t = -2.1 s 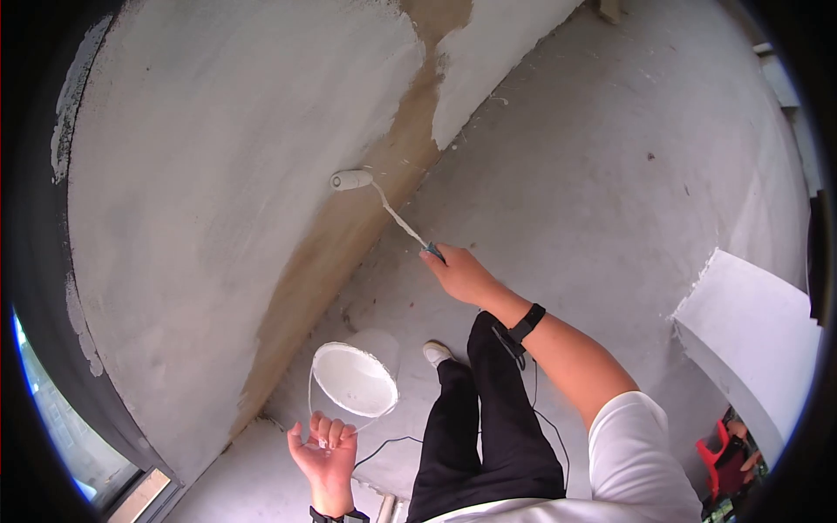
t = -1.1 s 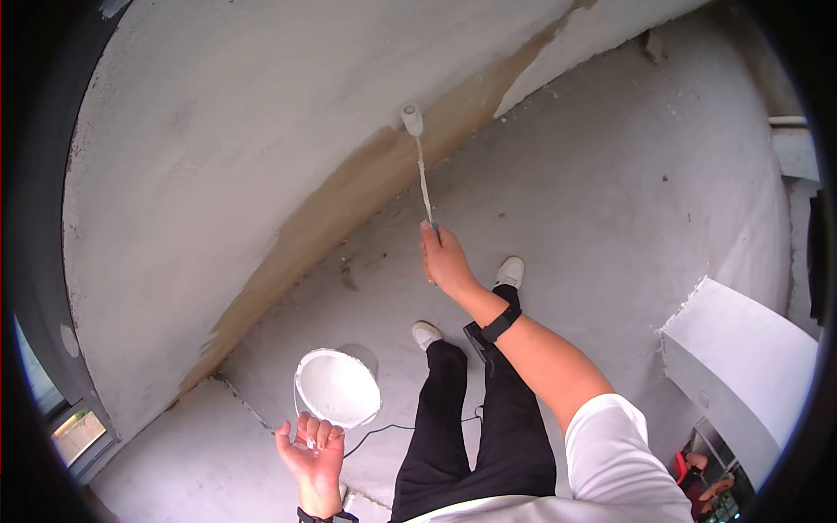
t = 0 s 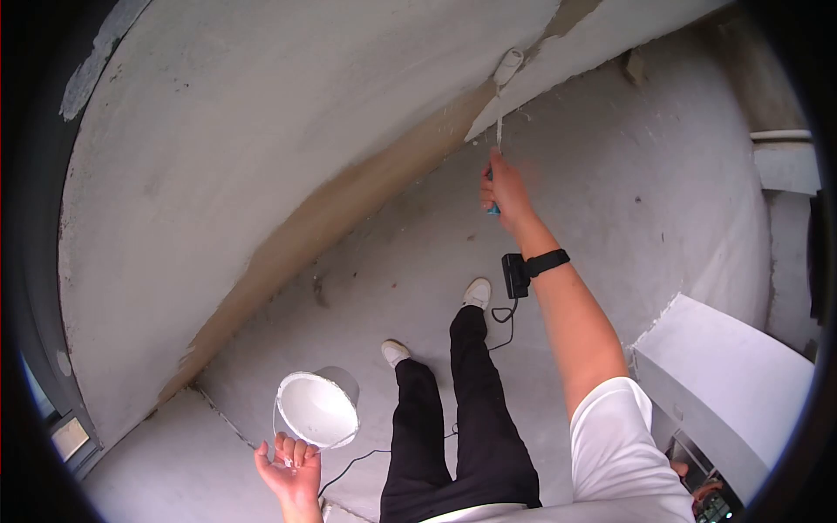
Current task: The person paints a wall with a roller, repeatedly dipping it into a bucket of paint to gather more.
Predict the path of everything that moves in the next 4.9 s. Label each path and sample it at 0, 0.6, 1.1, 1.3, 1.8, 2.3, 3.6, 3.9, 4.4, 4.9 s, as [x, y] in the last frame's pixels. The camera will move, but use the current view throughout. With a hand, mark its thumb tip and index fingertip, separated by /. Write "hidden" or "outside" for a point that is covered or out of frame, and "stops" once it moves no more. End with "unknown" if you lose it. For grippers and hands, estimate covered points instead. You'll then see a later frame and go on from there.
small paint roller with blue handle: [500, 124] [532, 148] [524, 152] [477, 204] [500, 223] [491, 226] outside outside outside outside
white paint bucket: [319, 407] [340, 414] [348, 426] [338, 426] [318, 425] [295, 428] outside hidden hidden outside
left hand: [261, 441]/[277, 454] [279, 483]/[301, 494] [275, 478]/[296, 490] [279, 477]/[294, 487] [268, 461]/[282, 470] [266, 449]/[277, 457] unknown
right hand: [493, 148]/[488, 174] [526, 197]/[523, 226] [515, 196]/[512, 228] [495, 256]/[503, 275] [516, 269]/[519, 292] [543, 289]/[560, 308] outside outside outside outside

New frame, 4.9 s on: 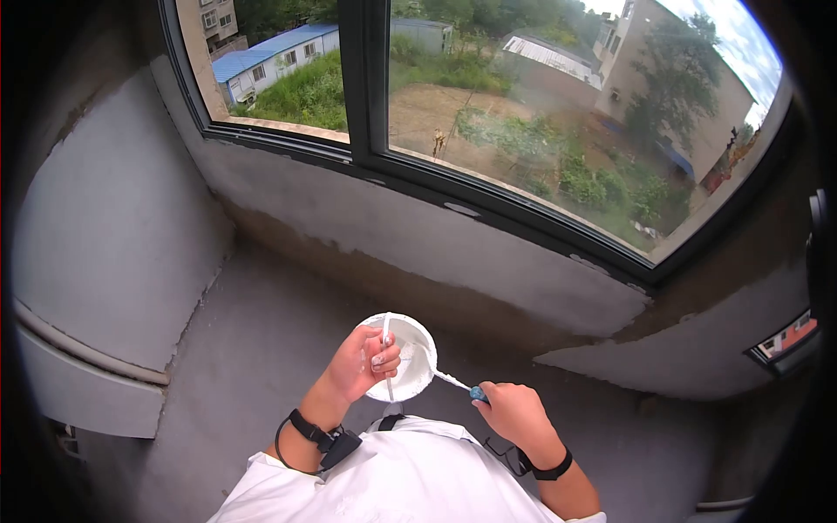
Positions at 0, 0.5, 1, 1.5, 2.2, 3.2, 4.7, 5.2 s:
small paint roller with blue handle: [441, 375] [414, 368] [420, 373] [455, 393] [503, 452] [523, 468] [508, 457] [496, 403]
white paint bucket: [398, 357] [361, 339] [368, 333] [423, 357] [502, 435] [533, 470] [528, 463] [494, 370]
left hand: [376, 329]/[385, 345] [349, 315]/[356, 330] [363, 313]/[362, 328] [406, 328]/[410, 344] [487, 393]/[487, 413] [526, 435]/[526, 454] [525, 422]/[524, 440] [485, 329]/[484, 345]
right hand: [478, 402]/[491, 400] [441, 394]/[445, 384] [441, 401]/[446, 390] [474, 424]/[481, 413] [515, 478]/[520, 468] [529, 506]/[535, 493] [517, 500]/[519, 501] [502, 453]/[502, 453]

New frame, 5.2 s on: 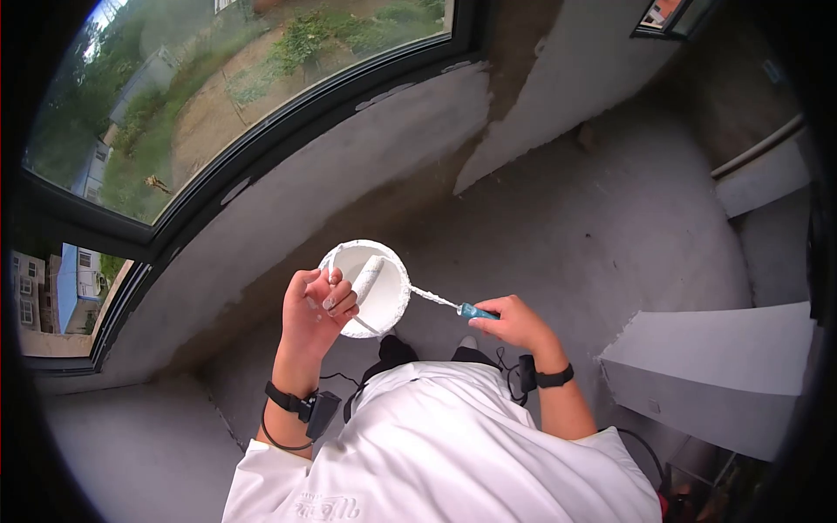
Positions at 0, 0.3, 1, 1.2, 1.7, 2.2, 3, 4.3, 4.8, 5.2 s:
small paint roller with blue handle: [421, 292] [376, 280] [372, 252] [381, 253] [429, 224] [409, 209] [391, 222] [391, 215] [427, 190] [397, 216]
white paint bucket: [365, 288] [319, 257] [331, 228] [343, 224] [351, 227] [340, 284] [360, 287] [363, 292] [383, 293] [383, 289]
left hand: [317, 268]/[331, 281] [295, 239]/[304, 250] [302, 224]/[310, 232] [310, 217]/[318, 226] [319, 223]/[323, 232] [314, 281]/[319, 291] [339, 288]/[342, 298] [346, 292]/[347, 300] [367, 294]/[367, 301] [364, 288]/[366, 295]
right hand: [473, 324]/[477, 321] [417, 307]/[424, 304] [405, 272]/[410, 266] [417, 275]/[421, 269] [443, 260]/[442, 268] [411, 235]/[409, 246] [398, 247]/[399, 258] [394, 239]/[393, 253] [423, 217]/[417, 230] [405, 239]/[405, 251]

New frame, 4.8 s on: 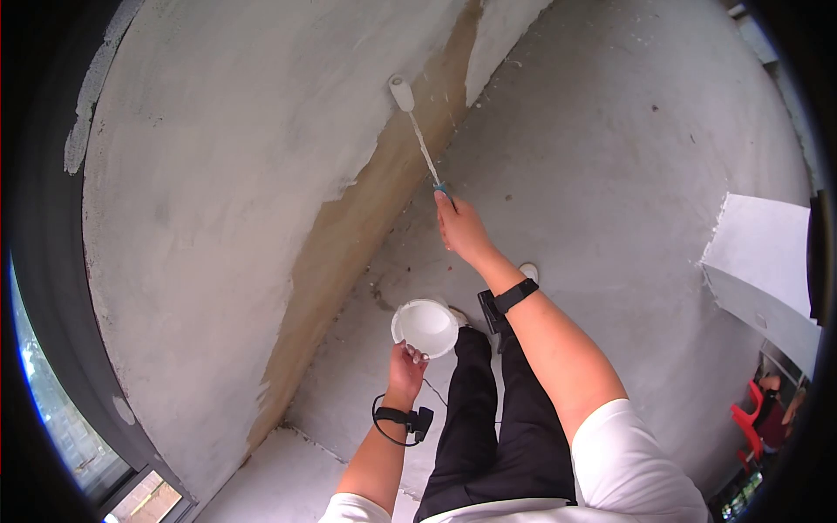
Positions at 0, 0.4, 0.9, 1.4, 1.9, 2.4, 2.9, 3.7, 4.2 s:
small paint roller with blue handle: [422, 145] [390, 215] [421, 158] [408, 167] [406, 167] [425, 152] [474, 83] stops
white paint bucket: [425, 328] [422, 326] [412, 313] [403, 337] [397, 354] [410, 333] [438, 300] [446, 275] [433, 293]
left hand: [404, 340]/[408, 353] [394, 338]/[402, 349] [379, 334]/[390, 345] [377, 354]/[386, 363] [373, 368]/[383, 376] [384, 348]/[393, 359] [407, 321]/[420, 327] [411, 297]/[425, 307] [396, 314]/[410, 323]
right hand: [437, 199]/[437, 226] [422, 255]/[432, 269] [441, 202]/[449, 225] [428, 203]/[437, 233] [427, 190]/[431, 226] [444, 174]/[452, 208] [489, 121]/[499, 151] [497, 122]/[501, 150] [488, 121]/[494, 151]

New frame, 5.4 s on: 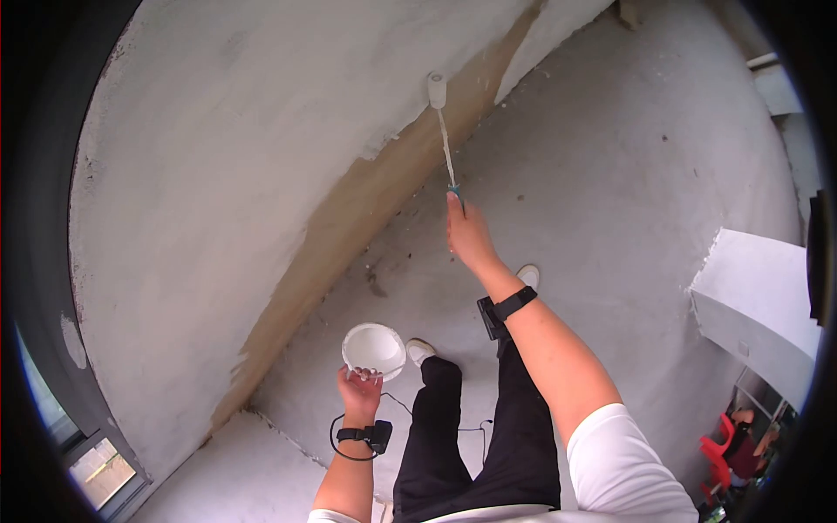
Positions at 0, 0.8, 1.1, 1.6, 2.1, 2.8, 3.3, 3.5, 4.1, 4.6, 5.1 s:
small paint roller with blue handle: [446, 148] [428, 172] [427, 197] [410, 189] [424, 156] [369, 210] [363, 236] [398, 204] [411, 212] [425, 191] [415, 190]
white paint bucket: [374, 352] [371, 344] [377, 346] [375, 345] [377, 345] [378, 346] [370, 344] [359, 343] [333, 377] [341, 367] [361, 351]
left hand: [346, 365]/[356, 374] [336, 361]/[349, 368] [340, 359]/[353, 367] [344, 361]/[356, 369] [343, 362]/[357, 370] [346, 362]/[360, 367] [337, 361]/[351, 366] [329, 362]/[345, 368] [295, 389]/[309, 402] [278, 394]/[295, 412] [286, 386]/[301, 408]
right hand: [449, 194]/[450, 221] [433, 220]/[439, 242] [441, 243]/[449, 264] [414, 235]/[417, 255] [431, 206]/[438, 222] [383, 257]/[393, 272] [382, 278]/[392, 287] [410, 251]/[423, 262] [423, 260]/[427, 280] [438, 241]/[434, 255] [430, 232]/[419, 247]

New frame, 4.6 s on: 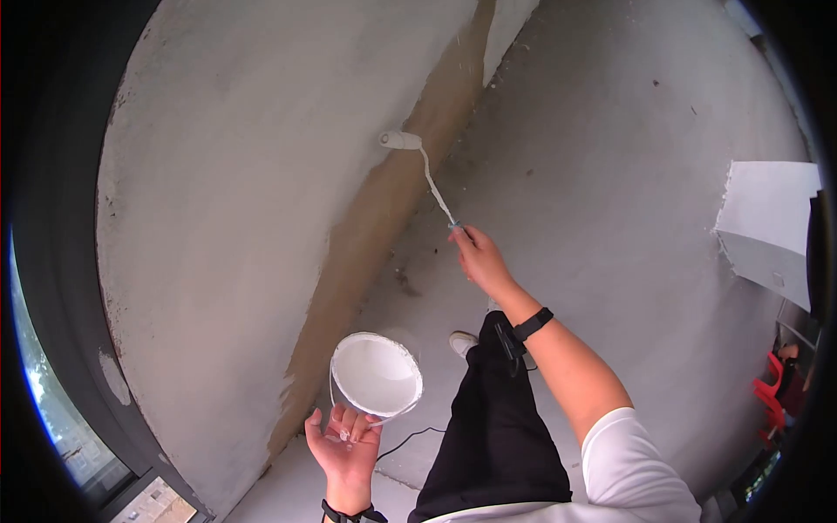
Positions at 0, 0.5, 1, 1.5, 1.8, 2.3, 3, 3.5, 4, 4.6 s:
small paint roller with blue handle: [432, 183] [422, 184] [428, 177] [453, 158] [415, 231] [425, 216] [425, 175] [438, 154] [415, 164] [410, 245]
white paint bucket: [377, 373] [395, 353] [394, 355] [395, 360] [398, 361] [395, 356] [401, 351] [391, 364] [371, 389] [335, 456]
left hand: [316, 408]/[335, 425] [321, 398]/[339, 418] [321, 394]/[338, 415] [321, 403]/[339, 421] [318, 402]/[343, 414] [322, 393]/[342, 416] [319, 399]/[340, 422] [322, 411]/[343, 430] [317, 431]/[336, 444] [304, 472]/[320, 480]
right hand: [455, 229]/[454, 245] [445, 222]/[437, 239] [439, 217]/[440, 241] [453, 192]/[455, 224] [427, 276]/[435, 308] [439, 252]/[446, 289] [436, 221]/[440, 256] [448, 199]/[454, 230] [422, 207]/[427, 236] [430, 274]/[439, 293]

